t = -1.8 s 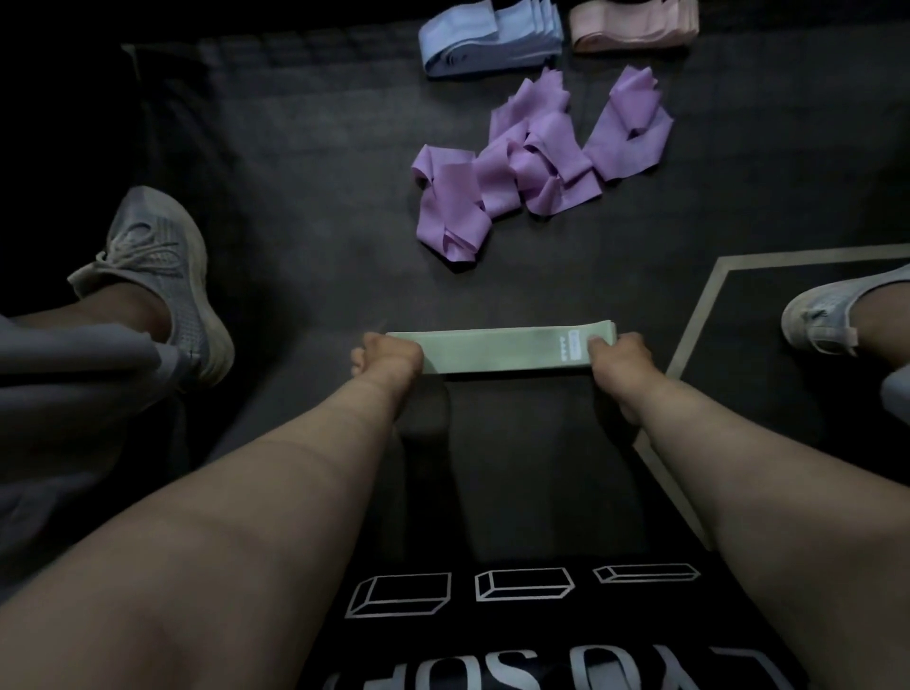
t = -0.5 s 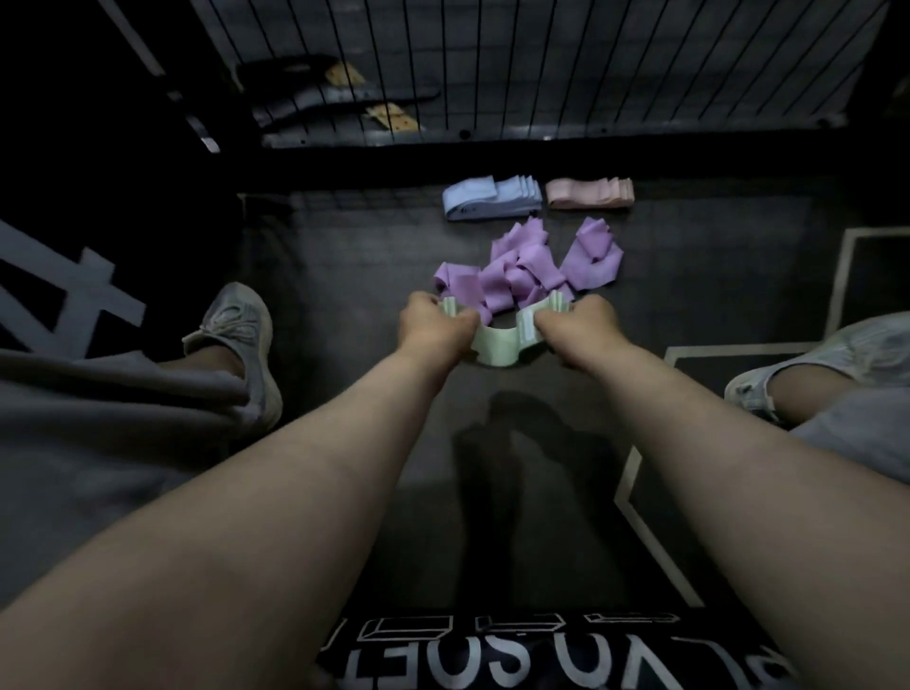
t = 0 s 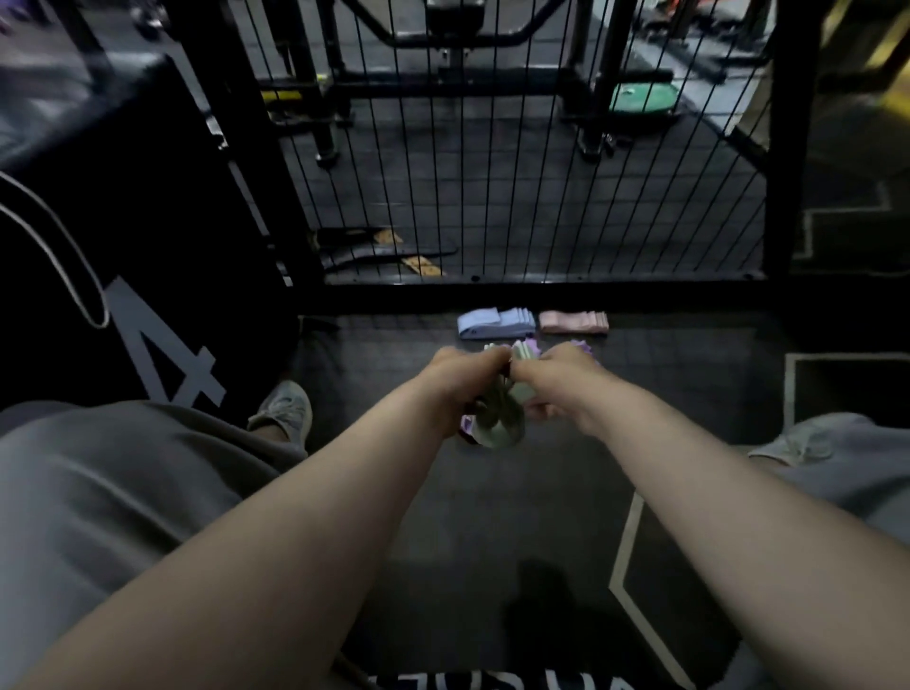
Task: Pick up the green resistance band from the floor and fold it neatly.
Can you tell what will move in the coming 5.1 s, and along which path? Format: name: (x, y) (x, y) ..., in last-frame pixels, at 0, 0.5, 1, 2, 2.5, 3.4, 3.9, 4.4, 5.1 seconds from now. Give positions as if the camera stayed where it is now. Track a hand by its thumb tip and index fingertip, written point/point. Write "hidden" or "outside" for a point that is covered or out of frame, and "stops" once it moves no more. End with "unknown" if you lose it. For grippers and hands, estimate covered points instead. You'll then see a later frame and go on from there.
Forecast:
stack of green resistance bands: (499, 413) (530, 378) (526, 386) (533, 353) (519, 260) (493, 275) (487, 329) (490, 336) (506, 344)
left hand: (515, 355)/(503, 374) (478, 323)/(518, 361) (464, 352)/(493, 349) (459, 394)/(497, 365) (458, 237)/(458, 252) (480, 284)/(475, 289) (484, 332)/(470, 326) (477, 356)/(476, 336) (484, 356)/(485, 346)
right hand: (503, 369)/(509, 374) (496, 371)/(523, 370) (527, 374)/(544, 372) (583, 394)/(577, 307) (578, 292)/(577, 207) (506, 269)/(516, 279) (499, 327)/(505, 334) (505, 334)/(512, 335) (516, 336)/(522, 350)

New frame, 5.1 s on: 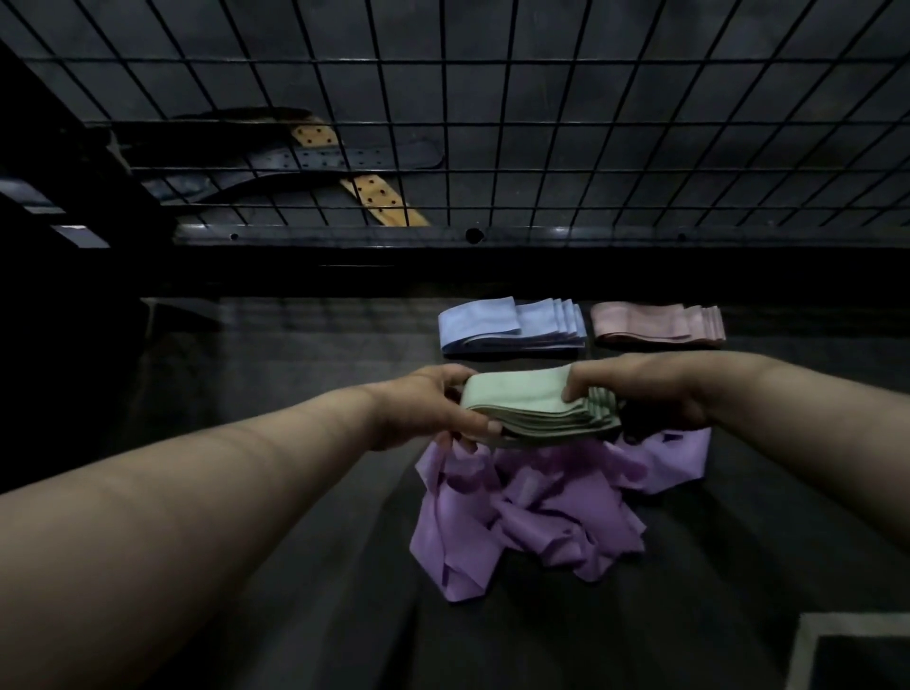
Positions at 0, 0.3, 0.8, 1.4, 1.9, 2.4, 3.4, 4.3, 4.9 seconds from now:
stack of green resistance bands: (535, 403) (517, 371) (495, 374) (499, 374) (507, 374) (506, 376) (508, 374) (502, 379) (501, 382)
left hand: (489, 436)/(492, 397) (478, 411)/(475, 362) (455, 403)/(454, 353) (468, 400)/(446, 365) (479, 391)/(459, 339) (471, 357)/(438, 340) (489, 357)/(454, 370) (372, 336)/(335, 345) (431, 350)/(421, 346)
right hand: (562, 399)/(567, 410) (543, 376)/(546, 375) (513, 378)/(528, 379) (522, 378)/(541, 381) (533, 369)/(554, 377) (531, 370)/(550, 377) (530, 360)/(557, 373) (530, 363)/(563, 365) (533, 372)/(575, 335)

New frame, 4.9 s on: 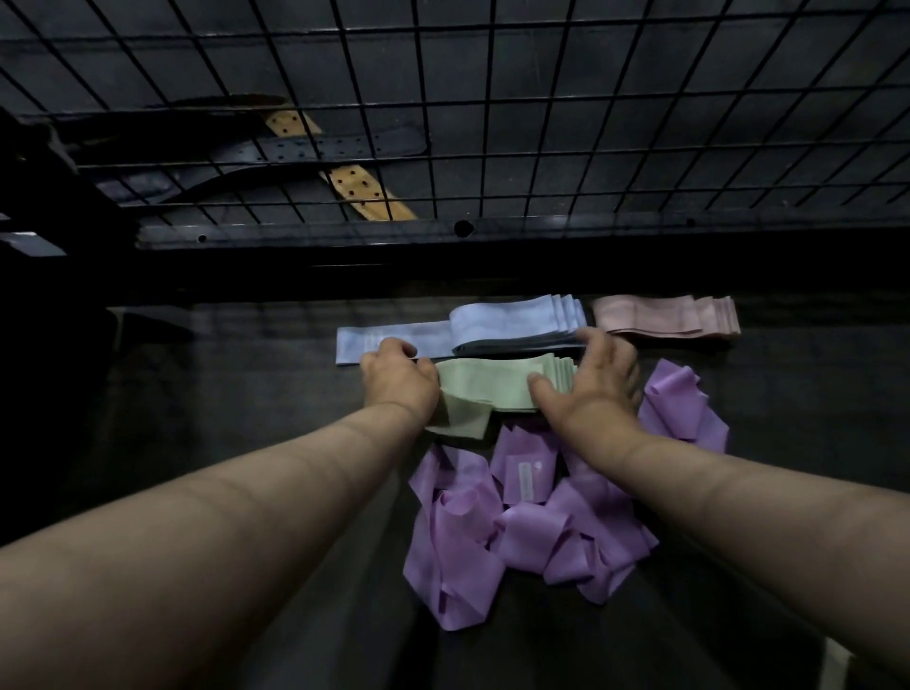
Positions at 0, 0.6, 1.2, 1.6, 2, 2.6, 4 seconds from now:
stack of green resistance bands: (498, 387) (475, 390) (503, 379) (511, 380) (519, 382) (519, 382) (503, 382)
left hand: (421, 355)/(410, 350) (419, 361)/(425, 367) (480, 411)/(461, 351) (480, 401)/(473, 343) (491, 404)/(481, 344) (492, 401)/(485, 346) (370, 340)/(356, 341)
right hand: (531, 377)/(576, 334) (481, 409)/(490, 393) (550, 353)/(555, 344) (551, 375)/(558, 364) (542, 411)/(554, 361) (550, 407)/(564, 375) (551, 385)/(565, 374)

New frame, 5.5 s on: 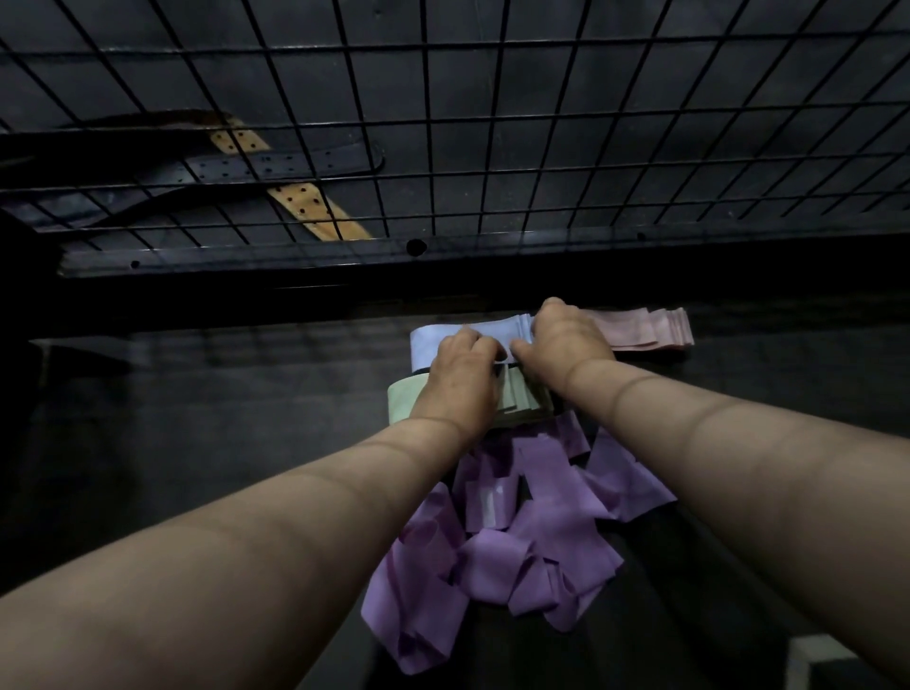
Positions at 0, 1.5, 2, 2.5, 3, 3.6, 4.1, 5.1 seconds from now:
left hand: (490, 368)/(495, 356) (506, 415)/(507, 375) (498, 422)/(497, 383) (494, 424)/(496, 376) (495, 422)/(494, 369) (490, 422)/(488, 381) (499, 422)/(496, 383) (483, 427)/(487, 382)
right hand: (518, 339)/(545, 323) (502, 400)/(535, 388) (555, 393)/(572, 390) (542, 380)/(559, 394) (542, 376)/(562, 385) (546, 386)/(569, 376) (508, 384)/(517, 386) (551, 394)/(558, 399)

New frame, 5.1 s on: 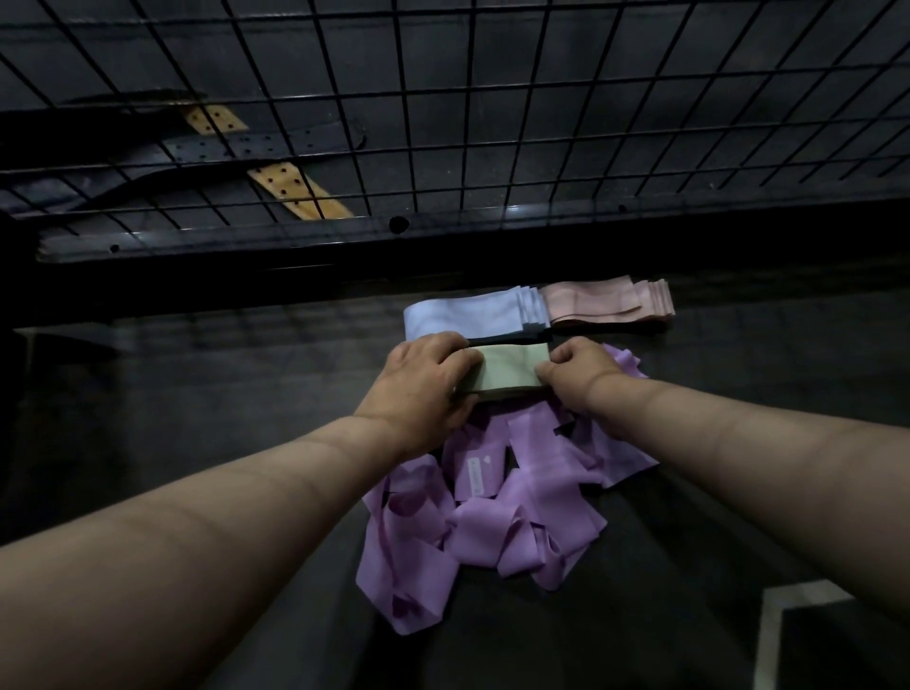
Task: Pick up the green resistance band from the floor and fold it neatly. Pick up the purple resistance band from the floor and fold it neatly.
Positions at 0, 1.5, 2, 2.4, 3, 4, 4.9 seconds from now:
pile of purple resistance bands: (478, 515) (490, 509) (492, 597) (505, 570) (527, 568) outside outside
purple resistance band: (617, 447) (617, 447) (617, 447) (612, 426) (676, 601) hidden hidden
left hand: (470, 399)/(472, 356) (480, 552)/(471, 491) (463, 616)/(437, 604) (467, 602)/(460, 553) (511, 617)/(535, 539) unknown
right hand: (536, 366)/(543, 371) (539, 496)/(556, 456) (594, 606)/(584, 566) (604, 461)/(588, 403) (611, 533)/(599, 529) unknown

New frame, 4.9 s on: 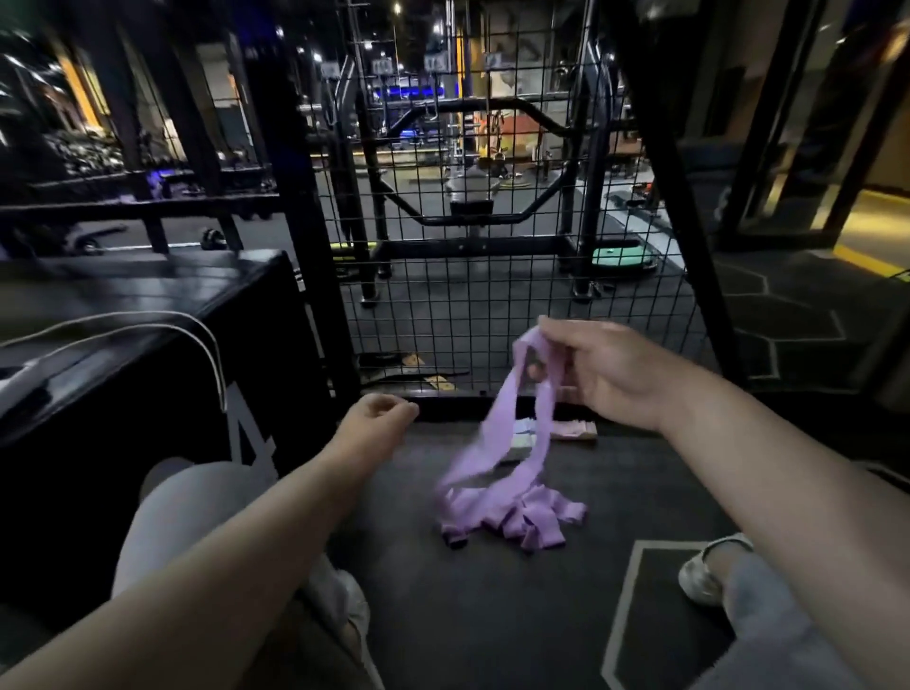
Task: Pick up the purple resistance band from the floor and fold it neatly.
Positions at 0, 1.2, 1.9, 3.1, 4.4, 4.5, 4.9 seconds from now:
purple resistance band: (515, 413) (471, 458) (479, 447) (542, 443) (494, 471) (492, 476) (512, 487)
left hand: (413, 406)/(416, 414) (466, 430)/(470, 420) (468, 407)/(485, 407) (449, 473)/(470, 470) (511, 447)/(514, 440) (508, 447)/(512, 451) (515, 457)/(525, 456)
right hand: (534, 325)/(520, 352) (477, 445)/(481, 405) (482, 393)/(488, 397) (624, 395)/(622, 393) (501, 413)/(504, 394) (500, 411)/(496, 409) (491, 408)/(497, 418)

